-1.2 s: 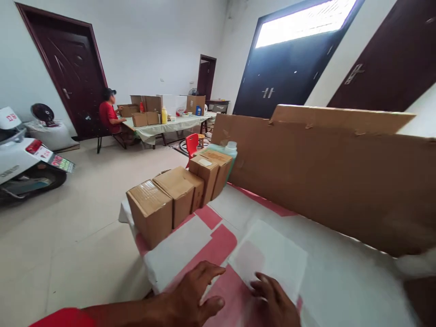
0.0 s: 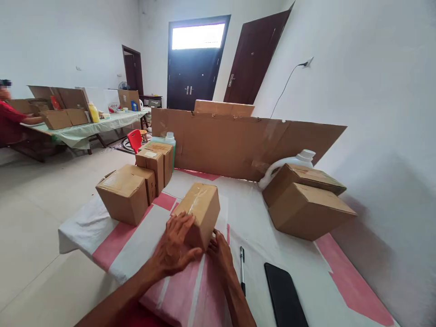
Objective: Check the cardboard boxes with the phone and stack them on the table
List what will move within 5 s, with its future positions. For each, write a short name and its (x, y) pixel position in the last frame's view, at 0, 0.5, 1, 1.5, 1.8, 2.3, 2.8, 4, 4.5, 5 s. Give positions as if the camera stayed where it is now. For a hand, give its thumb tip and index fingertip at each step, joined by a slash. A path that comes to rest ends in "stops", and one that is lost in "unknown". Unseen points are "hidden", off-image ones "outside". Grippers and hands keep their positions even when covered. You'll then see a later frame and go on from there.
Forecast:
brown cardboard box with black scribble: (198, 214) (200, 219) (203, 209) (198, 214) (203, 227) (191, 261) (189, 269) stops
black and clear pen: (243, 270) (243, 270) (243, 270) (243, 270) (243, 270) (243, 270) (242, 269) (241, 252) (233, 268) (233, 268)
black smartphone: (285, 298) (285, 298) (285, 298) (285, 298) (285, 298) (285, 298) (285, 298) (285, 298) (281, 296) (276, 291)
left hand: (201, 252)/(197, 220) (183, 221)/(187, 204) (186, 201)/(186, 186) (180, 186)/(184, 189) (189, 196)/(191, 188) (194, 220)/(198, 209) (192, 230)/(190, 216) (194, 232)/(189, 214) stops
right hand: (217, 232)/(207, 228) (224, 241)/(213, 230) (222, 227)/(213, 232) (219, 214)/(217, 215) (235, 213)/(224, 218) (224, 231)/(208, 240) (240, 277)/(248, 293) (238, 262)/(243, 272) (279, 299)/(292, 303) (269, 286)/(270, 287)

